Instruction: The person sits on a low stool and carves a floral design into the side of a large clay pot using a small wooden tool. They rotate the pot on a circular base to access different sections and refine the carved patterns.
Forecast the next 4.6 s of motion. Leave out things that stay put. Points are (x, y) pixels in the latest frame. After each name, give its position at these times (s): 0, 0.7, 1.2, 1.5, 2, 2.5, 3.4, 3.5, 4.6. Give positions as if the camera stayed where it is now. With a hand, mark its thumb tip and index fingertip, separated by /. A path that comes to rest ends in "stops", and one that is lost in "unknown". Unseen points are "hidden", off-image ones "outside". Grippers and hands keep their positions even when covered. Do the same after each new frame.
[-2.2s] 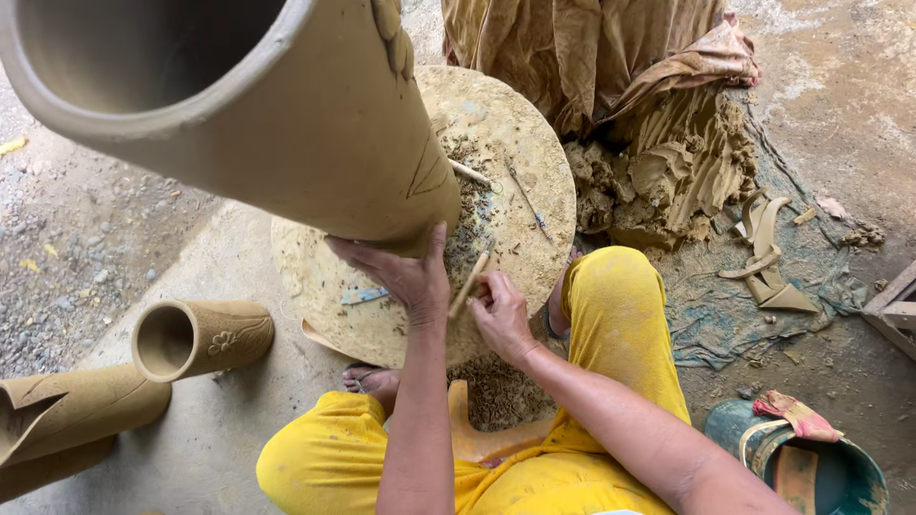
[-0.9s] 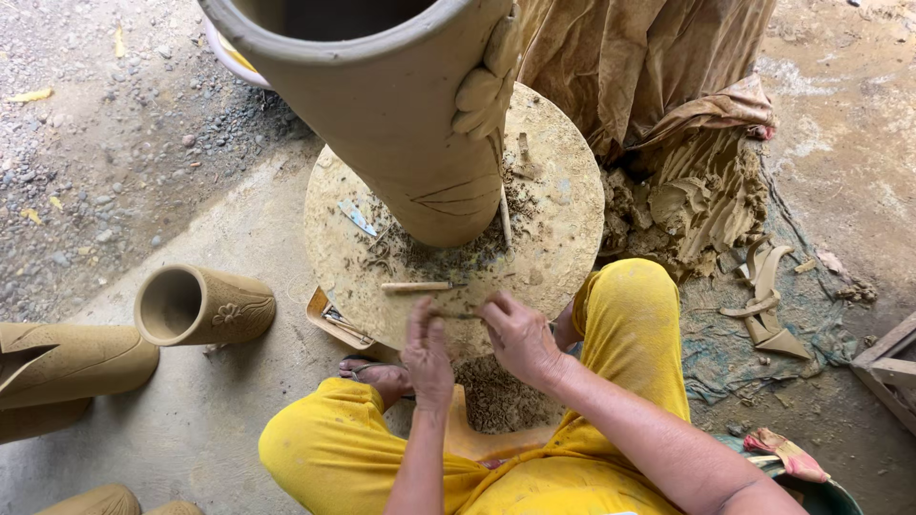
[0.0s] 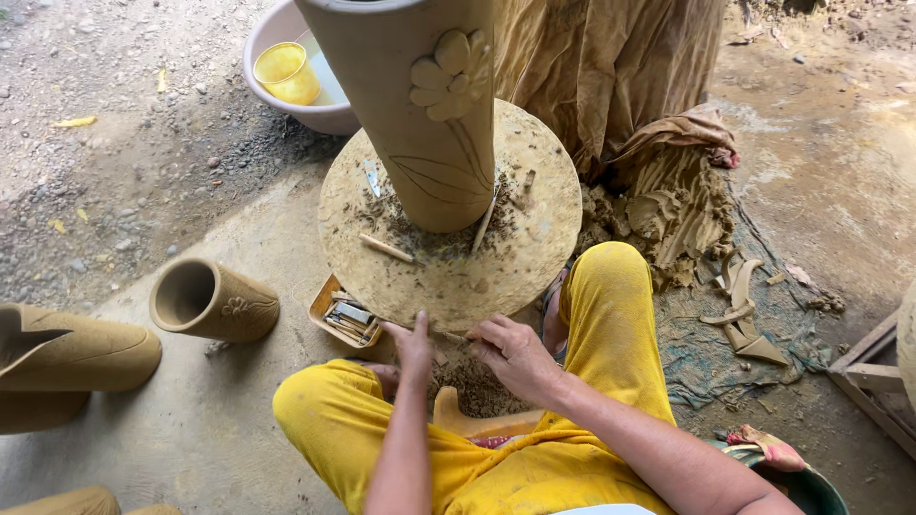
tall clay pot with flower relief: (422, 103) (410, 67) stops
long thin carving tool with blue tape: (479, 340) (518, 334) (528, 349) (524, 325) (502, 258) (598, 166) (496, 201) (496, 200) (477, 190)
left hand: (427, 304)/(370, 317) (387, 309)/(388, 314) (483, 341)/(485, 331) (429, 315)/(377, 325) (451, 311)/(399, 324) (427, 311)/(385, 279) (443, 315)/(397, 286) stops
right hand: (477, 347)/(471, 333) (501, 348)/(496, 332) (501, 357)/(497, 339) (510, 331)/(501, 319) (503, 271)/(493, 240) (530, 156)/(523, 143) (481, 167)/(489, 155) (480, 169)/(488, 157) (465, 176)/(468, 162)

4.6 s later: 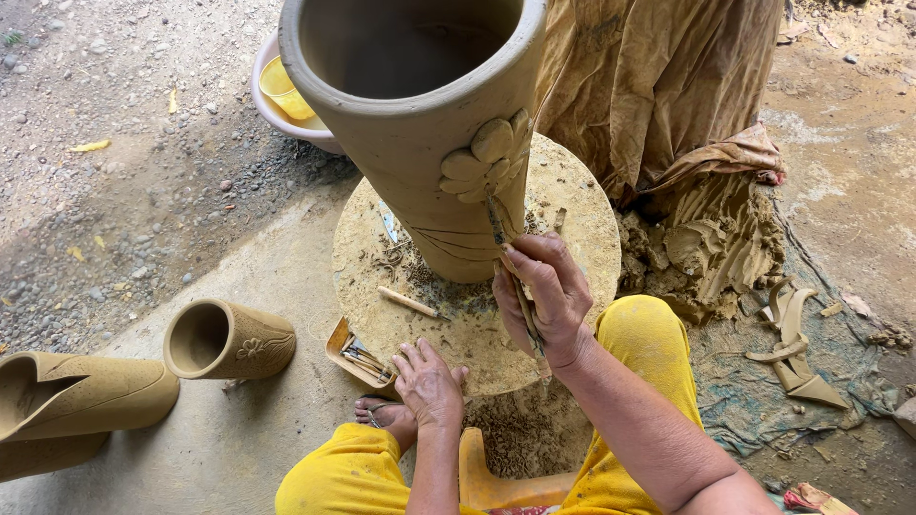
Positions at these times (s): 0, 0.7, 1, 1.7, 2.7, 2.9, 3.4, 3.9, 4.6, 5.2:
long thin carving tool with blue tape: (515, 282) (542, 278) (554, 291) (558, 260) (567, 208) (618, 288) (565, 366) (673, 269) (644, 188) (616, 232)
left hand: (466, 372)/(417, 339) (460, 373)/(412, 337) (456, 373)/(409, 335) (443, 371)/(401, 330) (434, 369)/(400, 326) (440, 359)/(401, 323) (496, 363)/(497, 353) (442, 361)/(425, 354) (465, 395)/(421, 356) (471, 396)/(425, 357)
right hand: (501, 263)/(506, 257) (519, 247)/(525, 245) (529, 260)/(530, 260) (539, 244)/(536, 242) (556, 236)/(554, 229) (580, 278)/(583, 275) (533, 381)/(526, 366) (596, 242)/(597, 253) (554, 183)/(564, 170) (515, 202)/(531, 192)

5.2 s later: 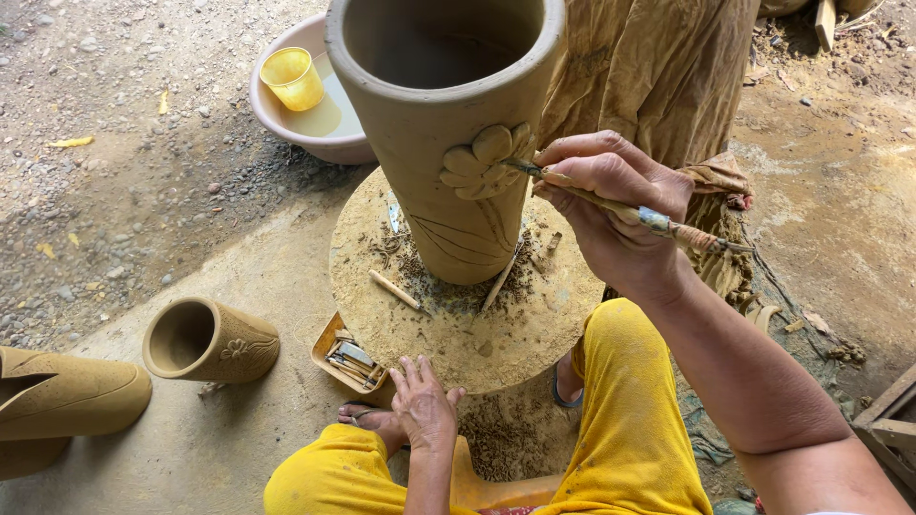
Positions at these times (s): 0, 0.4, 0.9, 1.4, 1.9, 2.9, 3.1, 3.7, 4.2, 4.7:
tall clay pot with flower relief: (452, 133) (452, 133) (452, 133) (460, 125) (463, 123) (459, 126) (464, 195) stops
long thin carving tool with blue tape: (623, 210) (632, 204) (533, 353) (613, 228) (584, 210) (608, 258) (580, 269) (563, 264) (555, 292) (532, 440)
left hand: (462, 395)/(418, 355) (467, 395)/(422, 356) (492, 364)/(482, 343) (488, 403)/(460, 374) (493, 405)/(463, 374) (520, 416)/(490, 376) (524, 418)/(496, 378) (534, 421)/(508, 380) (536, 416)/(512, 381) (482, 396)/(464, 373)
right hand: (533, 184)/(550, 173) (539, 166)/(551, 162) (499, 363)/(499, 359) (530, 202)/(538, 194) (515, 188)/(522, 184) (553, 224)/(564, 225) (539, 221)/(556, 228) (520, 209)/(538, 217) (504, 232)/(517, 243) (513, 436)/(499, 423)

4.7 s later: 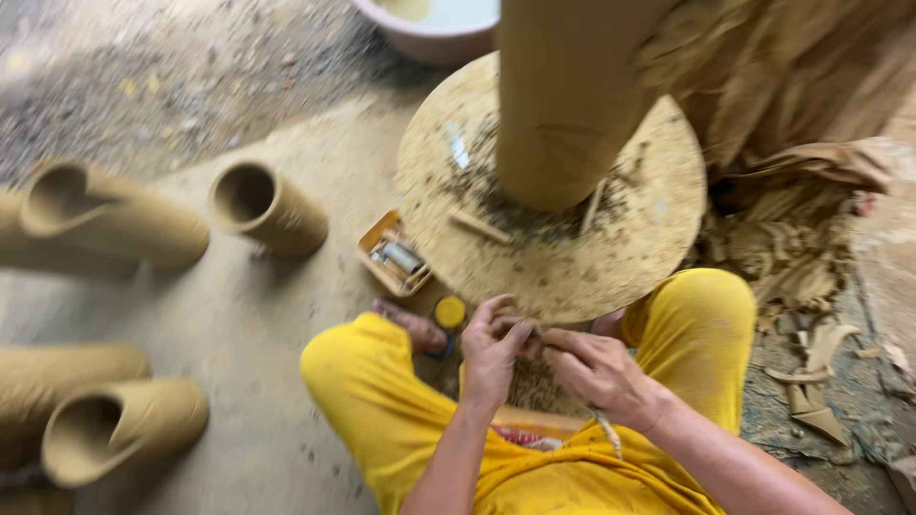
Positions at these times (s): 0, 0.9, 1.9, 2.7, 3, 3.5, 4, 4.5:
tall clay pot with flower relief: (575, 89) (575, 89) (575, 89) (575, 89) (575, 89) (548, 95) (516, 58) (517, 58)
long thin carving tool with blue tape: (572, 379) (639, 350) (586, 221) (638, 244) (646, 236) (656, 235) (643, 228) (640, 221)
left hand: (528, 325)/(514, 299) (521, 333)/(518, 322) (508, 327)/(484, 283) (479, 302)/(480, 286) (506, 303)/(492, 298) (501, 315)/(493, 298) (500, 219)/(490, 226) (557, 183)/(477, 107)
right hand: (557, 369)/(548, 352) (604, 321)/(609, 305) (564, 165)/(573, 173) (605, 201)/(608, 203) (611, 193)/(619, 193) (630, 198)/(632, 204) (627, 189)/(625, 195) (619, 183)/(618, 191)

